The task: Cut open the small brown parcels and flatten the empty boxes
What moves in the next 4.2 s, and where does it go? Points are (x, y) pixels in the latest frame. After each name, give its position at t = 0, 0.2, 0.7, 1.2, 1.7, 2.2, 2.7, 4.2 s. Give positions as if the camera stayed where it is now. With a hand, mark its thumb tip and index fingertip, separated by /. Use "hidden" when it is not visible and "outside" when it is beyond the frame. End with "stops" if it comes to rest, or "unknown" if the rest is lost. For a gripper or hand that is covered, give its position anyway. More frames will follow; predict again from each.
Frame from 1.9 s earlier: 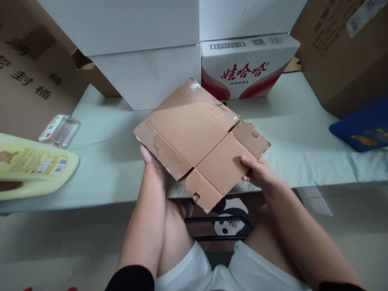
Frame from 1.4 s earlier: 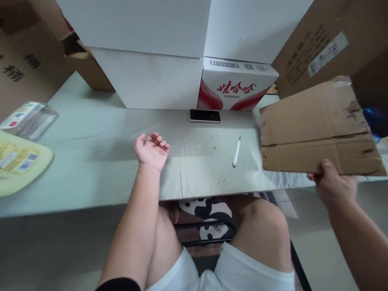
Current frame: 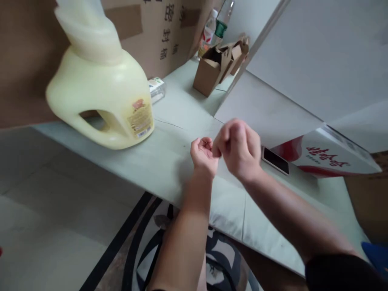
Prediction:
small brown cardboard box: (209, 74) (209, 74) (203, 98) (286, 193) (275, 200) (273, 178) (293, 186) (271, 187)
white utility knife: (300, 212) (300, 212) (300, 212) (300, 212) (300, 212) (300, 212) (300, 212) outside
left hand: (199, 139)/(207, 142) (190, 138)/(197, 139) (165, 148)/(171, 146) (265, 158)/(260, 156) (277, 165)/(283, 164) unknown
right hand: (235, 121)/(223, 145) (210, 87)/(209, 90) (208, 112)/(212, 92) (311, 214)/(366, 206) (335, 234)/(324, 228) (328, 225)/(299, 206) (351, 234)/(346, 215) outside

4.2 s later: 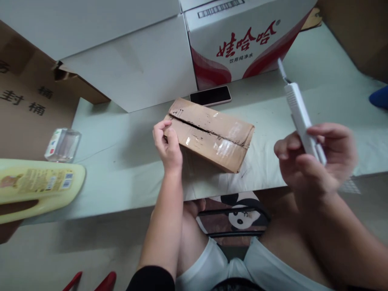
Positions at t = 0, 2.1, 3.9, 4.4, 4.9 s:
small brown cardboard box: (209, 136) (214, 132) (258, 120) outside hidden
white utility knife: (301, 117) hidden hidden (241, 134) (241, 134)
left hand: (168, 127)/(170, 124) (157, 129)/(172, 127) (152, 135)/(157, 134) (151, 135)/(155, 135) (132, 141)/(134, 141)
right hand: (291, 154)/(301, 131) (238, 160)/(236, 137) (308, 145)/(302, 145) (385, 50)/outside (215, 128)/(212, 129)

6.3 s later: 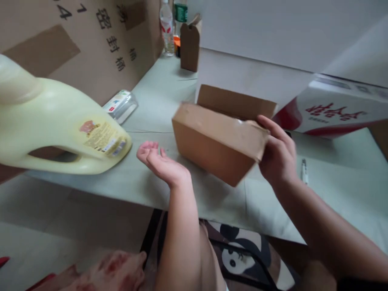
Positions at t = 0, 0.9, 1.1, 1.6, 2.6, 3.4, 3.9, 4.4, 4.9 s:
small brown cardboard box: hidden (332, 195) (335, 202) (324, 202) (308, 179) (361, 213) (355, 202) (361, 203) (359, 204)
white utility knife: (304, 171) (304, 171) (304, 171) (304, 171) (304, 171) (304, 171) (304, 171) (304, 171) (312, 173)
left hand: (152, 148)/(153, 145) (299, 165)/(286, 164) (297, 174)/(287, 170) (300, 192)/(291, 182) (266, 186)/(265, 174) (294, 208)/(284, 209) (355, 234)/(349, 222) (360, 254)/(379, 242) (356, 248)/(379, 243)

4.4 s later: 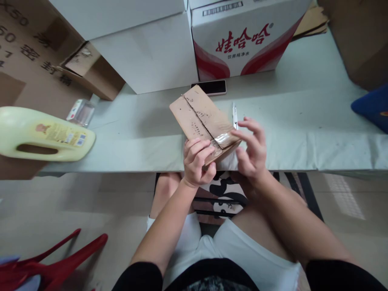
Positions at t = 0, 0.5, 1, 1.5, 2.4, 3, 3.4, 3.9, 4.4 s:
small brown cardboard box: (204, 125) (203, 126) (205, 125) (206, 124) (206, 123) (206, 123) (205, 125) (206, 123) (184, 134)
white utility knife: (235, 116) (236, 116) (244, 122) (254, 140) (242, 173) (248, 167) (251, 139) (253, 124) (255, 120)
left hand: (213, 163)/(217, 149) (214, 161)/(216, 150) (218, 158)/(220, 144) (221, 157)/(221, 145) (221, 158)/(218, 149) (220, 158)/(219, 149) (219, 158)/(219, 149) (218, 159)/(219, 150) (185, 170)/(169, 159)
right hand: (235, 147)/(224, 135) (234, 134)/(234, 133) (245, 130)/(242, 123) (252, 158)/(244, 152) (239, 187)/(234, 189) (248, 172)/(239, 179) unknown

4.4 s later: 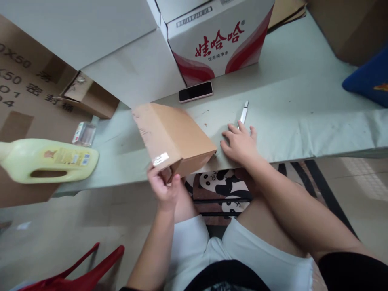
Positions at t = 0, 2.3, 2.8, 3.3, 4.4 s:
small brown cardboard box: (173, 141) (182, 135) (178, 156) (173, 157) (162, 151)
white utility knife: (243, 116) (244, 124) stops
left hand: (178, 176)/(162, 167) (162, 167)/(166, 168) unknown
right hand: (222, 140)/(221, 137) (215, 138)/(214, 141) (219, 138)/(211, 143) (214, 139)/(210, 138) (207, 142)/(211, 138)

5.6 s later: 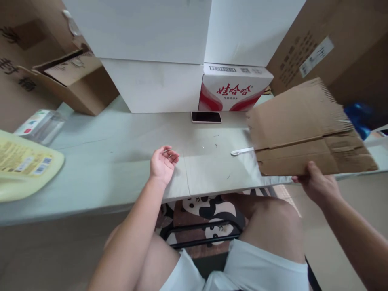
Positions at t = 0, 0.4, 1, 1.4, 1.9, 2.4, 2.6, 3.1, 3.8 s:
small brown cardboard box: (79, 82) (79, 82) (79, 82) (79, 82) (82, 96) (168, 152) (186, 147) (192, 149) (196, 144)
left hand: (163, 148)/(167, 148) (167, 143)/(171, 145) (114, 149)/(121, 151) (83, 149)/(87, 151) (72, 157)/(73, 159) (94, 138)/(99, 132) (130, 133)/(132, 125) (140, 128)/(149, 133) (137, 131)/(145, 138)

